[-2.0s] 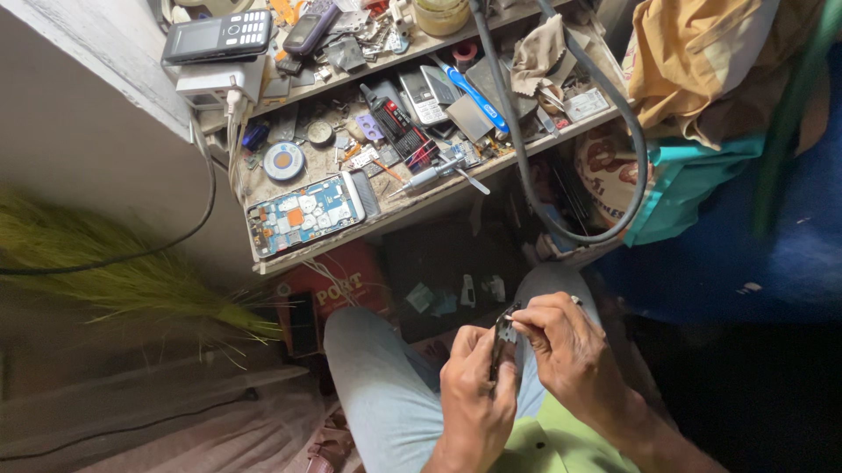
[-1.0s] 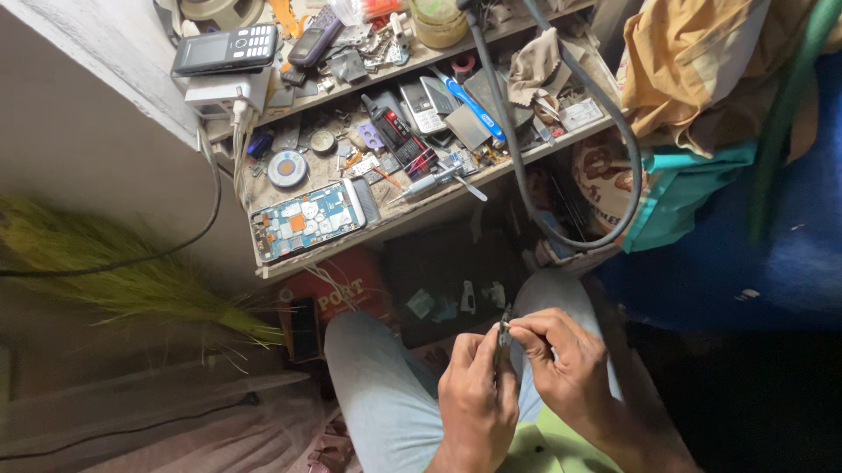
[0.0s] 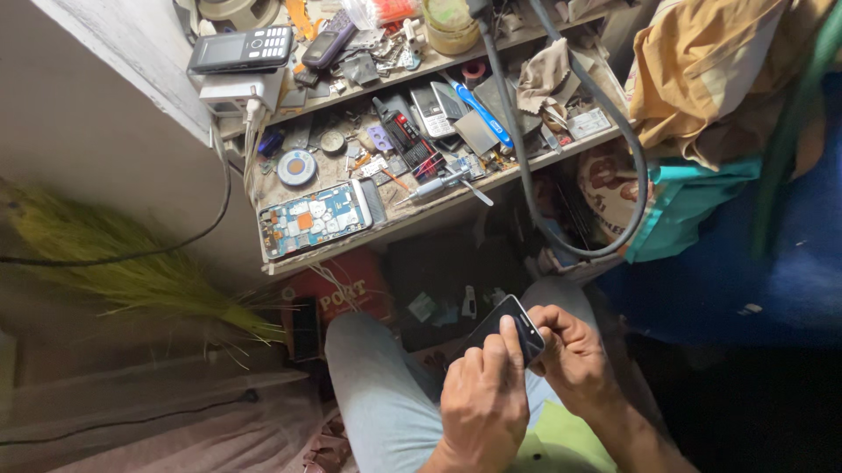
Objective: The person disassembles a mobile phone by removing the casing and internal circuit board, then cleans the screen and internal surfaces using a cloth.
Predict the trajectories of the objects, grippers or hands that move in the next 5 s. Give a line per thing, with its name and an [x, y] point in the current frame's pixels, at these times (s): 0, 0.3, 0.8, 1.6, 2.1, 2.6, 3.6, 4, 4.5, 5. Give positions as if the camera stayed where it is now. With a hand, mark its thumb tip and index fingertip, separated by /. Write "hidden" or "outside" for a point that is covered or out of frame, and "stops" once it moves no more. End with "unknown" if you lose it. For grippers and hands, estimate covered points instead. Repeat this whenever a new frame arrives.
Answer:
black phone screen assembly: [497, 342] [498, 345] [493, 353] [485, 354] [485, 354] [480, 354] [479, 350] [473, 352] [459, 346] [467, 345]
left hand: [509, 359]/[499, 316] [514, 360]/[508, 317] [515, 371]/[508, 324] [509, 369]/[502, 326] [508, 366]/[502, 324] [502, 366]/[498, 321] [500, 367]/[495, 323] [494, 364]/[494, 323] [481, 352]/[487, 317] [485, 366]/[489, 321]
right hand: [545, 333]/[526, 335] [559, 336]/[535, 334] [560, 351]/[548, 355] [560, 345]/[545, 346] [556, 348]/[545, 347] [553, 349]/[543, 347] [552, 352]/[541, 350] [550, 351]/[539, 348] [550, 345]/[536, 344] [561, 343]/[548, 342]

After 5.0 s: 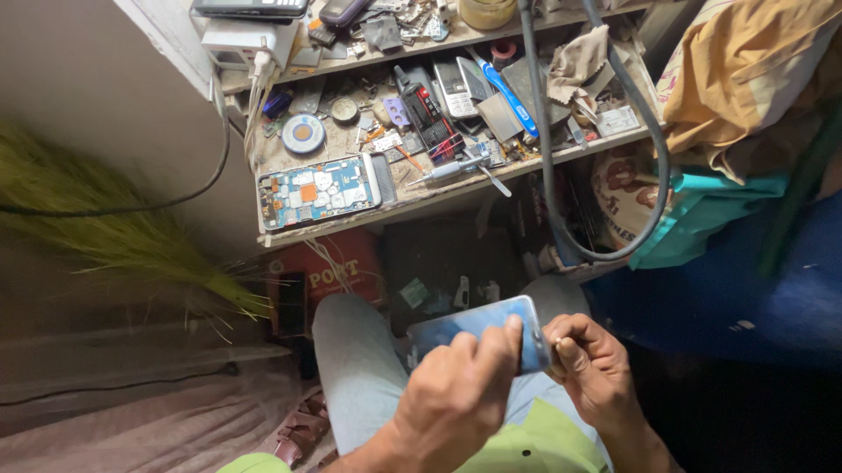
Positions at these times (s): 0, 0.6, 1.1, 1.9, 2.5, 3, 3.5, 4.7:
black phone screen assembly: [476, 342] [484, 368] [485, 375] [477, 359] [478, 358] [476, 386] [485, 391] [491, 384]
orange swab with white tip: [554, 347] [551, 332] [545, 330] [550, 329] [523, 338] [535, 336] [523, 338] [521, 346]
left hand: [494, 364]/[503, 318] [468, 341]/[499, 317] [464, 342]/[503, 323] [508, 370]/[427, 309] [518, 369]/[423, 304] [477, 345]/[490, 323] [470, 341]/[519, 354] [496, 366]/[500, 328]
right hand: [569, 345]/[554, 343] [563, 338]/[547, 339] [554, 339]/[544, 333] [557, 337]/[546, 333] [529, 344]/[519, 344] [527, 343]/[523, 341] [516, 343]/[514, 339] [506, 346]/[516, 337]

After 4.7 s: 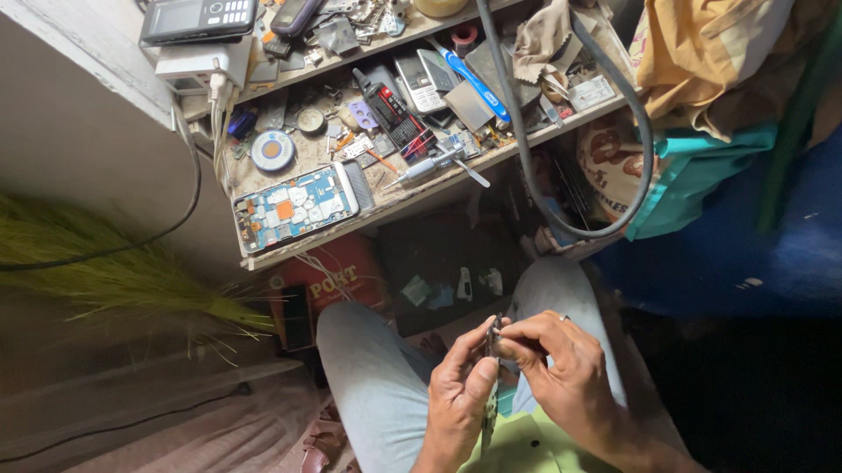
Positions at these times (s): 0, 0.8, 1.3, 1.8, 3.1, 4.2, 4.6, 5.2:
orange swab with white tip: [516, 340] [518, 340] [519, 337] [512, 334] [574, 321] [504, 337] [500, 338] [497, 341]
left hand: [494, 363]/[495, 323] [492, 361]/[493, 321] [500, 362]/[490, 319] [504, 366]/[492, 321] [443, 335]/[525, 343] [486, 366]/[490, 330] [488, 367]/[488, 327] [491, 372]/[485, 328]
right hand: [500, 342]/[509, 331] [507, 343]/[510, 332] [509, 342]/[510, 331] [511, 339]/[514, 330] [574, 320]/[564, 322] [502, 341]/[505, 328] [497, 341]/[506, 329] [496, 345]/[507, 332]

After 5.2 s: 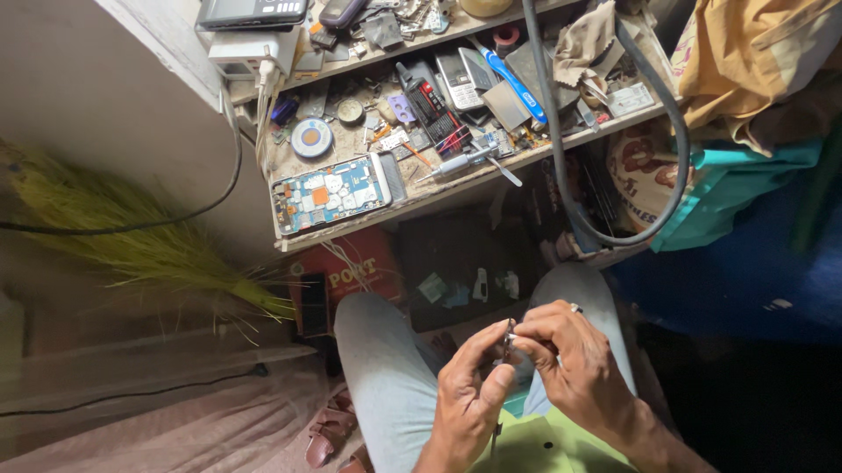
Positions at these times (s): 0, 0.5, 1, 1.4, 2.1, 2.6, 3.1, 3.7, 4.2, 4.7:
black phone screen assembly: [504, 372] [503, 373] [505, 369] [501, 367] [493, 371] [494, 369] [495, 358] [496, 347] [498, 365] [489, 361]
orange swab with white tip: [518, 339] [521, 341] [534, 341] [526, 346] [541, 338] [537, 337] [534, 327] [540, 322] [540, 310] [525, 308]
left hand: [511, 369]/[506, 326] [513, 370]/[504, 326] [519, 374]/[503, 327] [520, 383]/[499, 330] [521, 372]/[471, 324] [518, 373]/[468, 325] [517, 362]/[471, 315] [526, 359]/[470, 298] [489, 335]/[470, 317] [479, 332]/[454, 307]
right hand: [517, 343]/[529, 330] [514, 345]/[526, 334] [518, 347]/[528, 332] [520, 349]/[527, 340] [560, 325]/[542, 337] [553, 326]/[538, 340] [551, 315]/[534, 333] [552, 313]/[539, 330] [527, 310]/[525, 311] [522, 307]/[519, 311]

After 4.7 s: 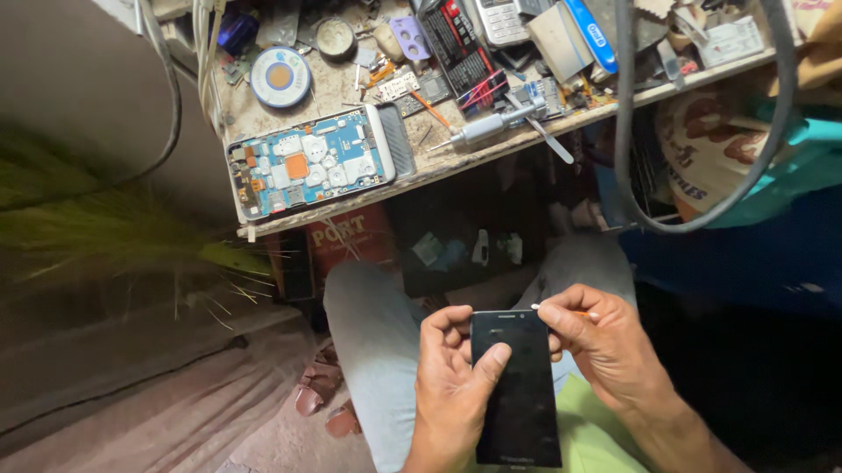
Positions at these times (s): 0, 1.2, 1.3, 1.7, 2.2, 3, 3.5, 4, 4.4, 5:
black phone screen assembly: [514, 388] [506, 376] [507, 379] [512, 404] [516, 402] [508, 415] [514, 417] [517, 419] [523, 394] [521, 379]
orange swab with white tip: [555, 311] [544, 321] [543, 325] [602, 318] [570, 328] [533, 359] stops
left hand: [503, 352]/[469, 312] [501, 352]/[463, 313] [499, 353]/[460, 313] [499, 366]/[453, 318] [505, 361]/[477, 316] [471, 349]/[535, 317] [505, 380]/[528, 313] [519, 384]/[527, 314] stops
right hand: [552, 312]/[547, 314] [533, 330]/[536, 317] [538, 327]/[542, 315] [575, 315]/[578, 305] [568, 332]/[550, 327] [526, 370]/[525, 353] [541, 373]/[546, 362] [537, 369]/[555, 360] [543, 371]/[554, 360] [536, 371]/[546, 362]

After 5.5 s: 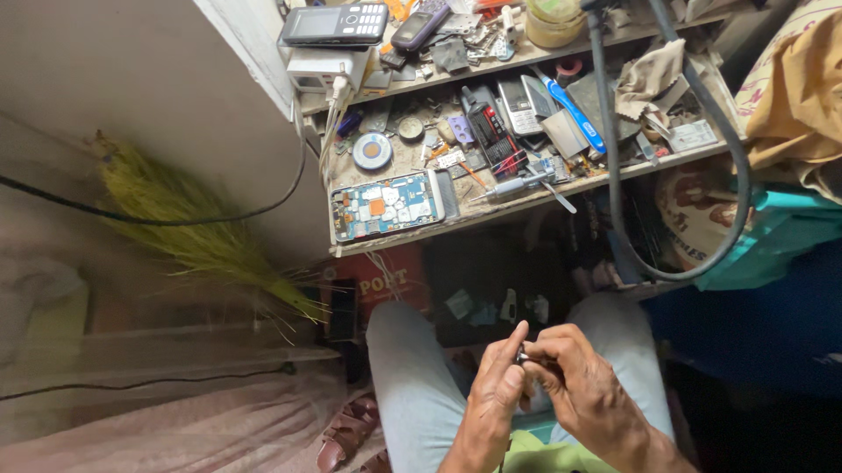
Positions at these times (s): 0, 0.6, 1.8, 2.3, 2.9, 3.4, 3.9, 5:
black phone screen assembly: [520, 368] [509, 372] [482, 408] [484, 415] [484, 412] [487, 416] [482, 411] [495, 413]
orange swab with white tip: [526, 357] [513, 360] [596, 333] [597, 334] [596, 332] [599, 333] [596, 333] [499, 354]
left hand: [518, 371]/[524, 328] [506, 373]/[512, 331] [443, 344]/[496, 319] [443, 350]/[493, 321] [442, 348]/[492, 321] [445, 352]/[497, 328] [442, 347]/[493, 332] [470, 363]/[499, 345]
right hand: [533, 367]/[537, 350] [521, 366]/[524, 354] [606, 333]/[593, 344] [607, 334]/[595, 345] [607, 330]/[595, 343] [598, 334]/[593, 336] [595, 334]/[589, 334] [509, 368]/[504, 346]

